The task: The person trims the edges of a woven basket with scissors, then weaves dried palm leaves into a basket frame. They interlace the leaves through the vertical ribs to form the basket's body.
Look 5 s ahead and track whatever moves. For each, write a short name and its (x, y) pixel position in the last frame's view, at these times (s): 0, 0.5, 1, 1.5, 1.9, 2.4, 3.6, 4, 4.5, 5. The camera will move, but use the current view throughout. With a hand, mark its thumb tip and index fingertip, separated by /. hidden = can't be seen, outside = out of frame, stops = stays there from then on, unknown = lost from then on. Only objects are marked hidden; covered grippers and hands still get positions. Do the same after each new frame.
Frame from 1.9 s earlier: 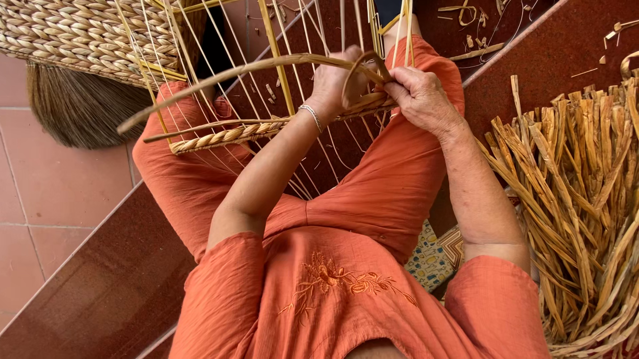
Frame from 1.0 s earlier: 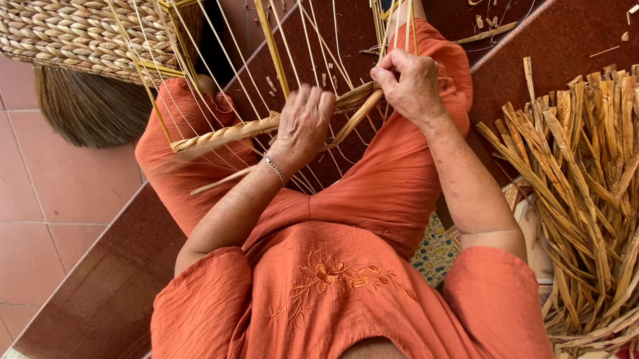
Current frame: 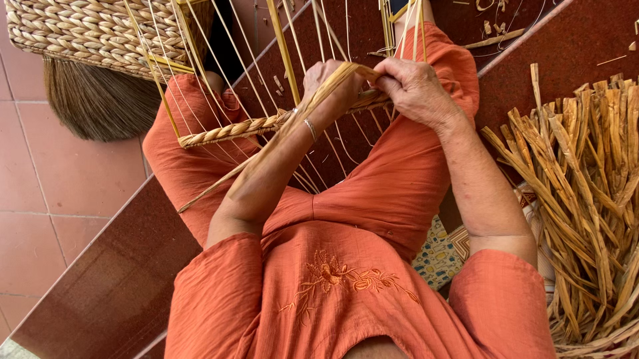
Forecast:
wire basket frame with woven rim: (297, 80) (302, 80) (305, 80) (306, 76) (299, 77) (297, 79) (306, 86) (301, 79) (330, 82) (324, 83)
dried palm leaf strand: (295, 125) (308, 115) (325, 142) (330, 151) (267, 125) (281, 111) (316, 144) (313, 140) (321, 149) (315, 146)
long dried palm leaf strand: hidden hidden hidden hidden hidden hidden hidden (540, 112) (493, 185) (164, 120)
left hand: (353, 83)/(349, 84) (345, 94)/(351, 96) (340, 104)/(322, 103) (338, 147)/(337, 103) (326, 84)/(331, 77) (338, 65)/(344, 64) (312, 104)/(297, 110) (306, 102)/(292, 109) (393, 138)/(399, 125) (51, 93)/(72, 90)
right hand: (376, 79)/(372, 81) (373, 76)/(373, 74) (368, 87)/(373, 85) (378, 70)/(382, 58) (363, 91)/(360, 85) (367, 79)/(363, 80) (386, 77)/(383, 78) (498, 147)/(511, 140) (404, 141)/(413, 139) (392, 86)/(390, 77)

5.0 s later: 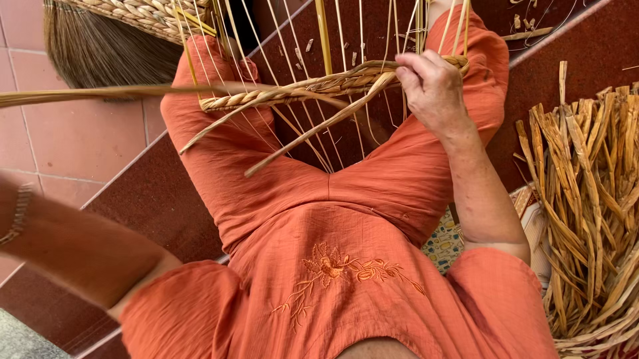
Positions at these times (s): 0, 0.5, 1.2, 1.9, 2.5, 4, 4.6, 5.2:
wire basket frame with woven rim: (327, 62) (316, 44) stops
dried palm leaf strand: (315, 130) (344, 107) (361, 90) hidden hidden hidden hidden hidden
long dried palm leaf strand: (150, 92) (213, 171) (238, 146) (315, 17) (269, 41) (242, 29) (254, 63) (211, 53)
left hand: (8, 50)/(36, 48) (348, 64)/(341, 60) (367, 92)/(357, 73) (346, 80)/(348, 73) (355, 78)/(356, 79) (330, 86)/(333, 82) (313, 70)/(327, 72) (305, 67)/(303, 57)
right hand: (400, 69)/(399, 60) (379, 68)/(383, 65) (378, 53)/(380, 50) (371, 63)/(367, 64) (361, 61)/(364, 59) (355, 69)/(361, 68) (351, 62)/(349, 55) (344, 71)/(345, 65)

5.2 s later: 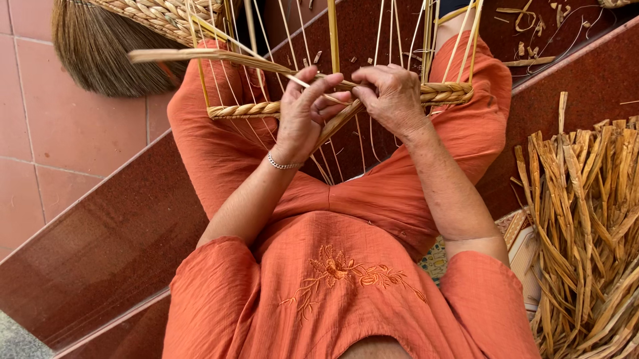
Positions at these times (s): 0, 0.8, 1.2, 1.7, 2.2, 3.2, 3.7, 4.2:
wire basket frame with woven rim: (336, 62) (338, 60) (342, 60) (350, 58) (340, 58) (337, 61) (352, 56) (341, 57)
long dried palm leaf strand: (230, 58) (181, 90) (240, 103) (257, 89) (229, 93) (219, 147) (194, 129) (213, 41)
left hand: (321, 80)/(319, 70) (326, 100)/(326, 95) (332, 90)/(325, 81) (313, 121)/(313, 116) (334, 59)/(336, 56) (310, 90)/(317, 115) (292, 124)/(272, 125) (304, 86)/(307, 86)
right hand: (357, 86)/(358, 81) (372, 74)/(374, 81) (358, 75)/(366, 77) (359, 71)/(355, 72) (357, 67)/(359, 55) (333, 70)/(345, 71) (341, 75)/(349, 65) (337, 82)/(335, 81)

